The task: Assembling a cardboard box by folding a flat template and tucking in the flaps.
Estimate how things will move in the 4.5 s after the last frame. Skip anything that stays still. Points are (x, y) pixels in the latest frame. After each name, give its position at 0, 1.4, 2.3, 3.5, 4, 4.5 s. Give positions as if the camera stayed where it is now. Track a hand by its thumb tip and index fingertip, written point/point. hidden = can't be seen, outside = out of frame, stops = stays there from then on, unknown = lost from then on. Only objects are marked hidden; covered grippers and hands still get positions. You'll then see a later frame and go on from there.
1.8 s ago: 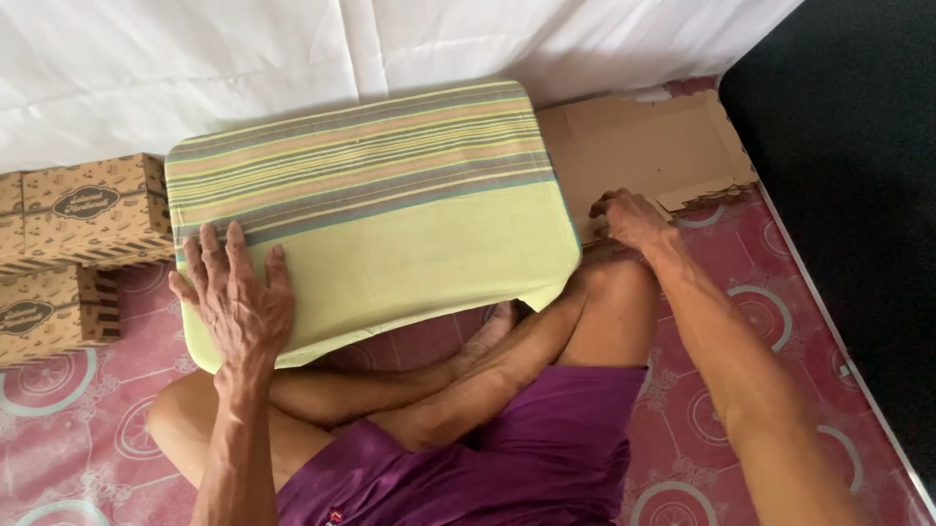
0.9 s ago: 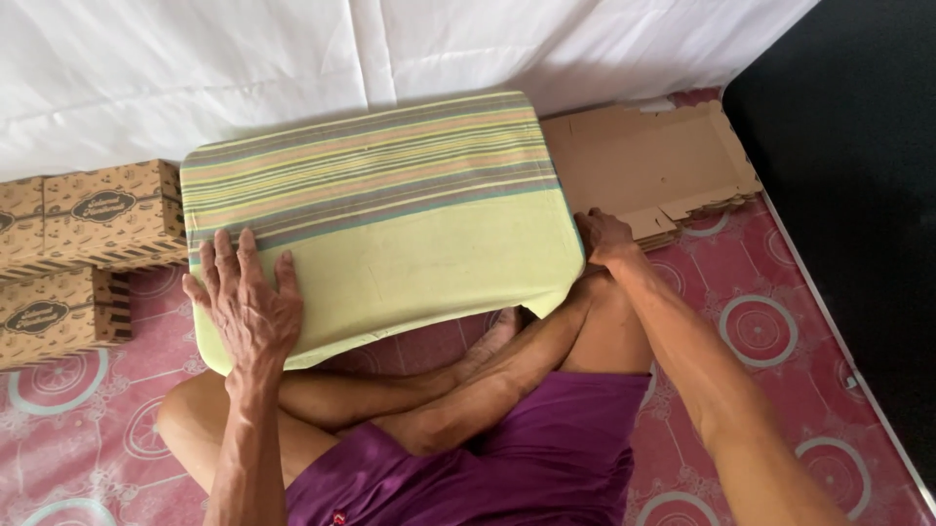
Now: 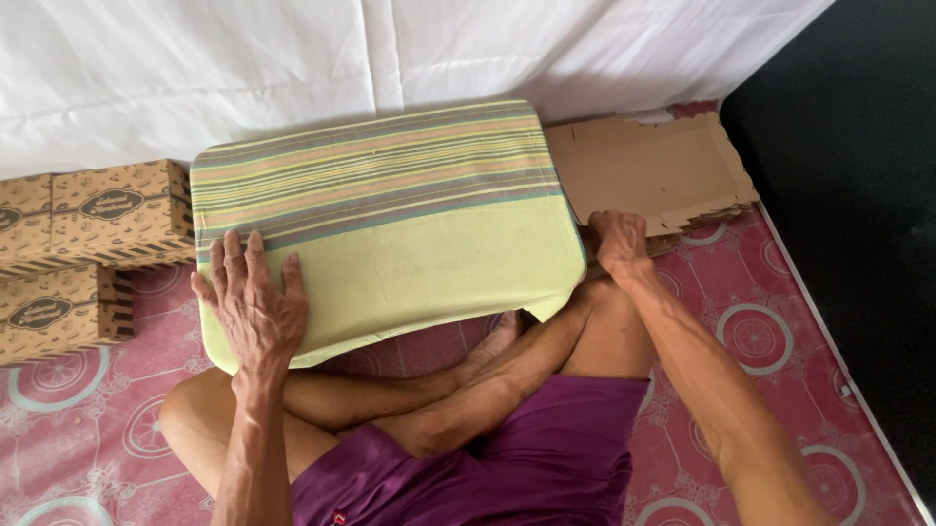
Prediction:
printed brown cardboard box template: (641, 172) (644, 160) (443, 230) (396, 265) (395, 270) (393, 255)
left hand: (293, 254)/(257, 231) (294, 262)/(256, 238) (337, 305)/(321, 236) (324, 381)/(316, 355) (334, 394)/(350, 359) (337, 319)/(330, 284)
right hand: (603, 235)/(602, 236) (691, 156)/(691, 145) (344, 292)/(318, 287) (462, 311)/(463, 310) (459, 308)/(467, 309) (452, 305)/(443, 286)

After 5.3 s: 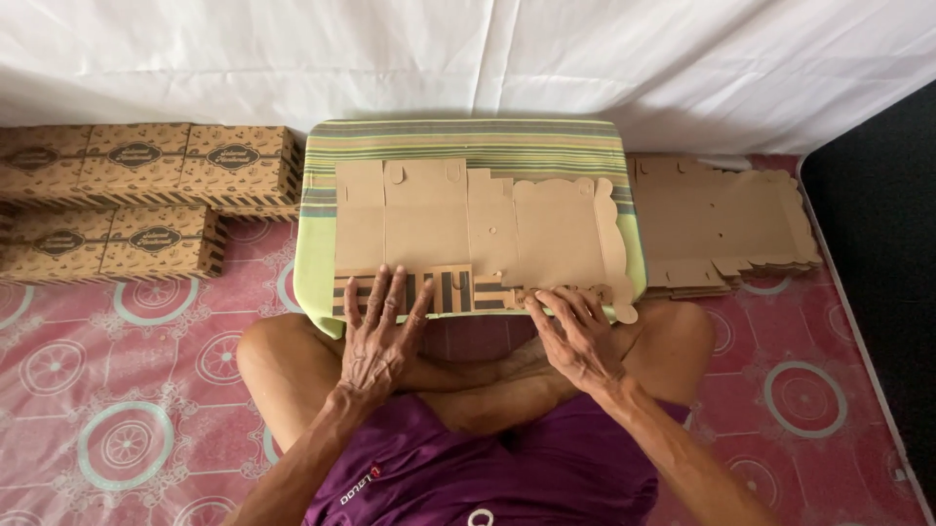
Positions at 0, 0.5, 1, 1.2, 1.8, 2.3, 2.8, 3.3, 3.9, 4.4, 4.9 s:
printed brown cardboard box template: (480, 241) (480, 244) (480, 242) (479, 243) (477, 243) (474, 240) (470, 240) (472, 253) (470, 231) (468, 207) (461, 220)
left hand: (419, 316)/(430, 282) (408, 317)/(435, 282) (407, 318)/(435, 283) (406, 317)/(434, 282) (401, 319)/(432, 282) (391, 309)/(420, 281) (388, 309)/(417, 283) (358, 295)/(405, 279) (388, 188)/(407, 196) (395, 146)/(407, 152) (394, 153)/(404, 162)
right hand: (536, 312)/(522, 296) (542, 326)/(531, 313) (599, 332)/(596, 324) (588, 313)/(589, 300) (593, 300)/(586, 296) (594, 283)/(545, 289) (584, 292)/(522, 289) (617, 273)/(525, 278) (618, 196)/(532, 201) (564, 164)/(519, 149) (517, 177)/(507, 164)

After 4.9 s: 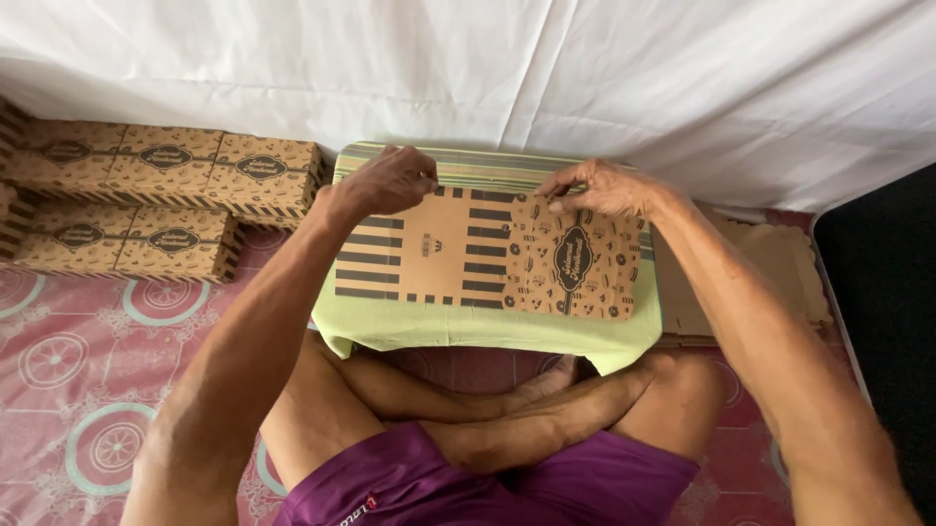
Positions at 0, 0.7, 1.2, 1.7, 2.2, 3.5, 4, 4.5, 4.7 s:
left hand: (431, 180)/(438, 189) (446, 197)/(435, 203) (441, 203)/(433, 202) (432, 203)/(426, 196) (418, 203)/(411, 193) (415, 207)/(411, 189) (517, 285)/(517, 245) (443, 291)/(425, 251) (388, 288)/(364, 250)
right hand: (549, 213)/(539, 199) (522, 218)/(521, 214) (520, 213)/(530, 219) (553, 218)/(567, 207) (571, 207)/(587, 204) (545, 264)/(550, 226) (523, 263)/(523, 226) (527, 266)/(532, 228) (540, 267)/(545, 228)

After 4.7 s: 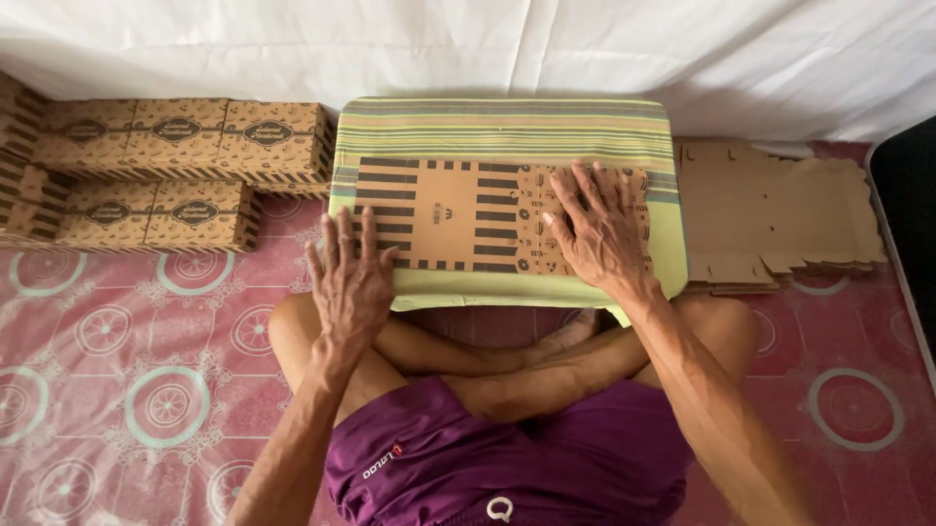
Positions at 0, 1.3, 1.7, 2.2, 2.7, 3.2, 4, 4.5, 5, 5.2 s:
left hand: (393, 245)/(368, 208) (589, 267)/(548, 218) (511, 253)/(481, 208) (381, 243)/(353, 208) (523, 245)/(529, 202) (512, 208)/(509, 168) (399, 191)/(370, 155) (412, 194)/(367, 155) stops
right hand: (547, 215)/(551, 174) (571, 221)/(560, 187) (572, 221)/(560, 185) (572, 220)/(560, 184) (553, 222)/(553, 177) (560, 220)/(558, 178) (510, 222)/(510, 178) (449, 251)/(434, 212) (451, 231)/(445, 190) (449, 202)/(449, 163)

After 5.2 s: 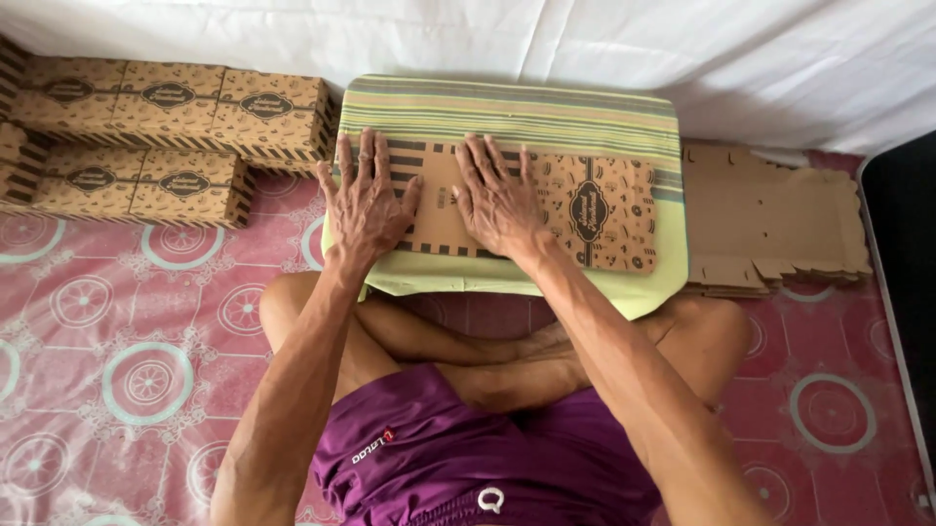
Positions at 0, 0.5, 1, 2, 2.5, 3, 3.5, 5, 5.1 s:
left hand: (418, 179)/(378, 138) (417, 178)/(375, 138) (418, 181)/(377, 141) (452, 193)/(445, 167) (431, 179)/(413, 137) (429, 185)/(409, 140) stops
right hand: (458, 189)/(459, 148) (460, 266)/(457, 219) (463, 221)/(454, 174) (474, 202)/(458, 163) (482, 216)/(487, 169) (552, 221)/(566, 165) (604, 220)/(630, 169) (444, 219)/(465, 160) (458, 219)/(477, 157)

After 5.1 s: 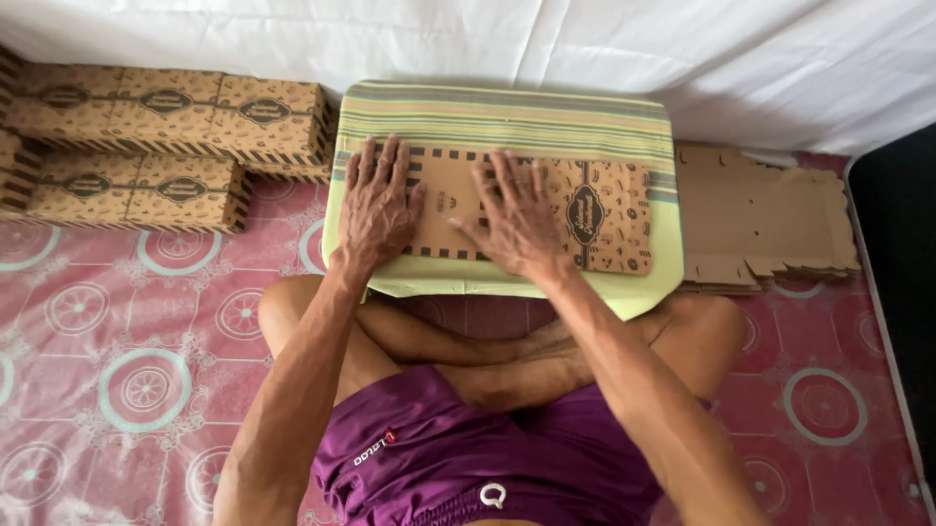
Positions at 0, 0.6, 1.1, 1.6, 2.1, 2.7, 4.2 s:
left hand: (424, 188)/(404, 145) (425, 189)/(404, 147) (424, 187)/(402, 146) (422, 189)/(401, 148) (512, 200)/(511, 158) (463, 191)/(465, 150) (491, 285)/(487, 237)
right hand: (455, 219)/(473, 159) (562, 222)/(590, 166) (595, 221)/(626, 170) (556, 224)/(575, 172) (531, 207)/(528, 165) (538, 207)/(533, 166) (520, 218)/(536, 163)

